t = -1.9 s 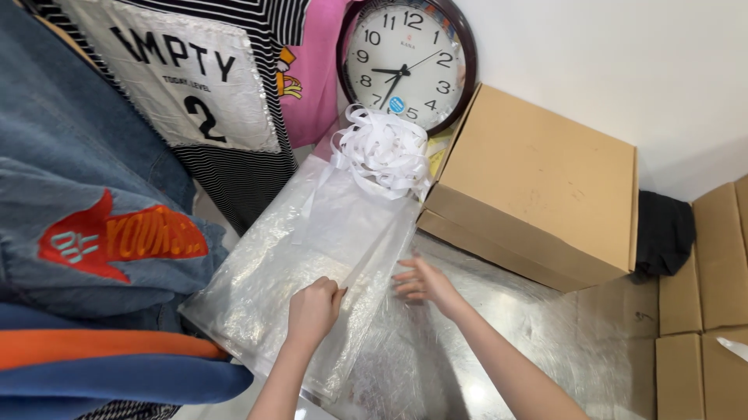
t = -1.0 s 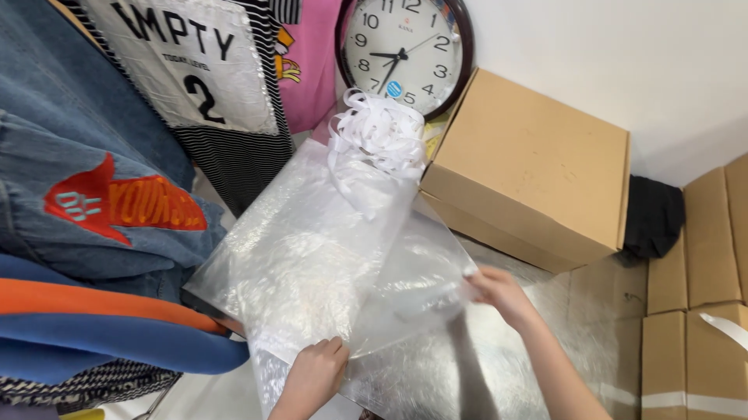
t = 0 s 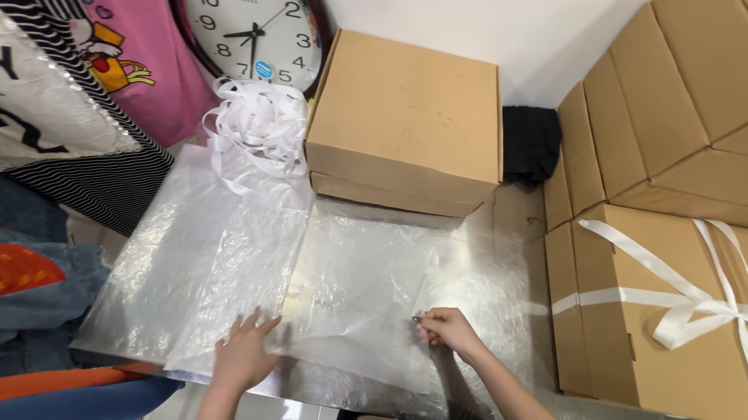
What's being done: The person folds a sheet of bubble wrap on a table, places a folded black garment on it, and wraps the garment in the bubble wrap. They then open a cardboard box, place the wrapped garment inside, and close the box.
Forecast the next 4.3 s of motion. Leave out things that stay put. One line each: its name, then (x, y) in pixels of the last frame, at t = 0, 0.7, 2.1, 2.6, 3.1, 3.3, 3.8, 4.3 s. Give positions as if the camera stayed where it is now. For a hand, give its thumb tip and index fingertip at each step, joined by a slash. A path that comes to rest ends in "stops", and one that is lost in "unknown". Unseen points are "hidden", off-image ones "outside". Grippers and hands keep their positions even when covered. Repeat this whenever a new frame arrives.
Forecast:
clear plastic bag: (333, 297) (350, 289) (278, 291) (318, 293) (333, 281) stops
left hand: (273, 356)/(281, 318) (265, 302)/(239, 296) (330, 332)/(330, 331) (382, 351)/(381, 361) (420, 322)/(404, 312) (415, 321)/(405, 312) (408, 316)/(405, 314) (409, 313)/(406, 316)
right hand: (421, 320)/(423, 328) (457, 306)/(458, 311) (369, 300)/(386, 294) (394, 282)/(396, 288) (424, 282)/(422, 269) (426, 285)/(423, 274) (422, 294)/(419, 281) (421, 302)/(415, 295)

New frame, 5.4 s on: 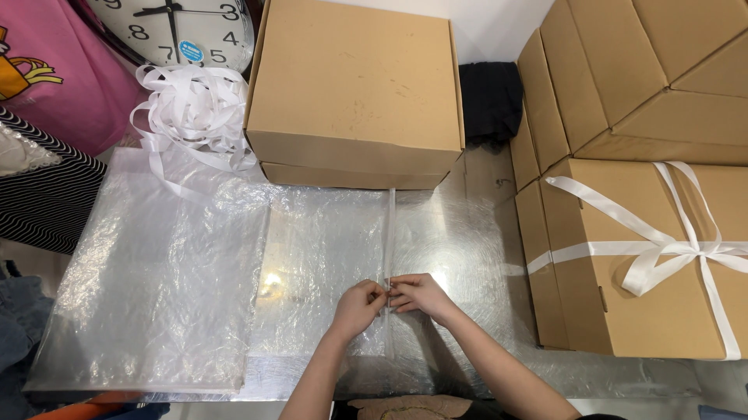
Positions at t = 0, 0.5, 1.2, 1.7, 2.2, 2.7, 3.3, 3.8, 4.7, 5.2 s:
left hand: (386, 298)/(384, 301) (386, 299)/(385, 299) (391, 307)/(385, 301) (390, 311)/(385, 302) (391, 330)/(385, 316) (393, 330)/(385, 318) (387, 326)/(385, 320) (386, 318)/(384, 318) (390, 323)/(386, 320) (395, 329)/(386, 319)
right hand: (396, 287)/(388, 280) (393, 288)/(387, 283) (396, 291)/(388, 283) (396, 294)/(388, 285) (400, 307)/(388, 288) (399, 310)/(390, 290) (399, 311)/(391, 297) (399, 346)/(394, 337) (398, 345)/(393, 343) (395, 336)/(396, 338)

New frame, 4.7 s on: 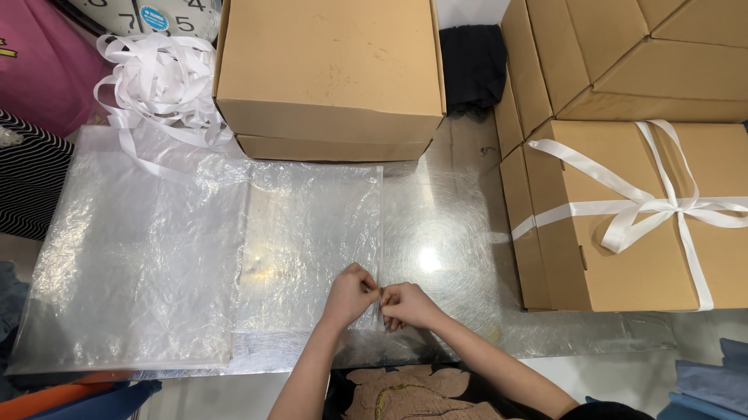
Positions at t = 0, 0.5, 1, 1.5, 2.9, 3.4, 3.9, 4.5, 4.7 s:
clear plastic bag: (292, 247) (293, 248) (289, 246) (297, 247) (336, 185) (332, 178) (329, 171) (310, 214) (311, 228)
folded black garment: (472, 68) (472, 68) (472, 68) (472, 68) (472, 68) (465, 59) (472, 74) (472, 207) (480, 217)
left hand: (377, 293)/(373, 291) (381, 299)/(372, 290) (375, 288)/(369, 292) (352, 276)/(346, 285) (374, 219)/(369, 229) unknown
right hand: (384, 315)/(380, 312) (381, 305)/(383, 308) (381, 287)/(383, 293) (384, 262)/(384, 276) (474, 75)/(472, 79) (465, 37)/(476, 72) (473, 61)/(490, 65) (490, 200)/(501, 184) (503, 207)/(515, 183)

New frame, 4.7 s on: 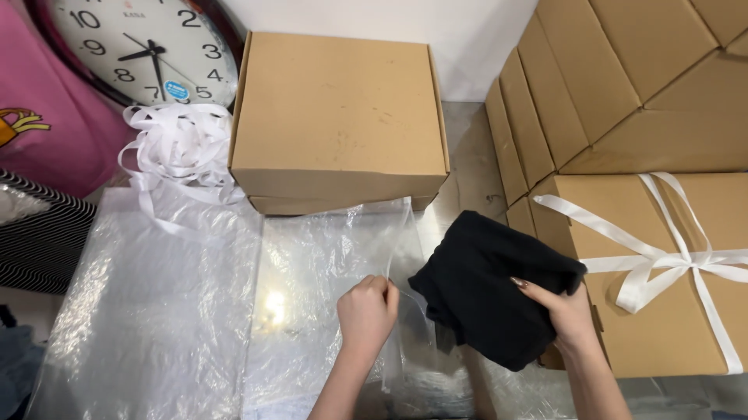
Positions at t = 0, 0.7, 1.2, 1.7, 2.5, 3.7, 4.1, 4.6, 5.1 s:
clear plastic bag: (321, 303) (332, 322) (309, 323) (320, 317) (326, 306) (317, 326) (317, 333) (306, 340) (262, 348)
folded black garment: (493, 288) (327, 311) (250, 318) (260, 310) (263, 307) (262, 315) stops
left hand: (386, 285)/(384, 301) (439, 319)/(431, 320) (432, 323)/(426, 328) (424, 317)/(419, 301) (317, 286)/(301, 256) (350, 335)/(337, 305) outside/(370, 366) (345, 391)/(346, 362) outside/(292, 401)
right hand: (517, 283)/(528, 255) (337, 291)/(339, 277) (273, 291)/(267, 281) (463, 261)/(436, 279) (345, 279)/(352, 244) (408, 294)/(409, 303) (413, 295)/(417, 294) (378, 278)/(375, 259) (259, 328)/(248, 298)

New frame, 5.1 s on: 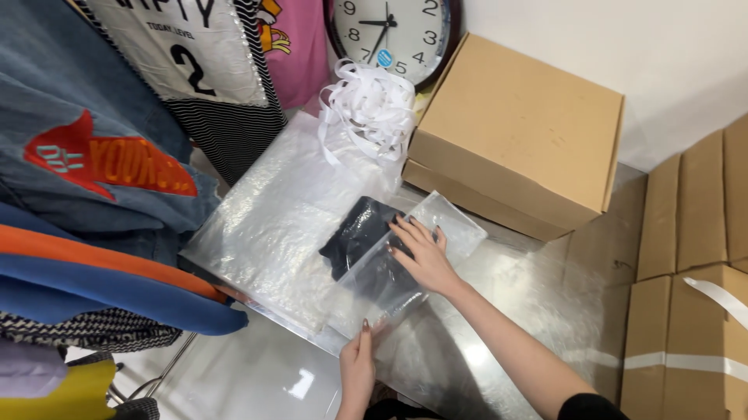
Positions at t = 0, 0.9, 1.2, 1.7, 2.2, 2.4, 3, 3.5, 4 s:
clear plastic bag: (386, 266) (380, 277) (377, 272) (374, 268) (370, 265) (370, 267) (370, 263) (372, 256) (369, 254)
left hand: (367, 323)/(386, 321) (327, 343)/(338, 345) (314, 337)/(333, 340) (333, 359)/(343, 351) (321, 347)/(338, 350) (322, 353)/(325, 357) (376, 266)/(355, 238) (378, 272)/(361, 241) (375, 265)/(360, 238)
right hand: (393, 248)/(389, 225) (476, 254)/(467, 257) (461, 235)/(455, 242) (455, 221)/(451, 232) (451, 219)/(448, 230) (436, 221)/(442, 237) (371, 248)/(368, 219) stops

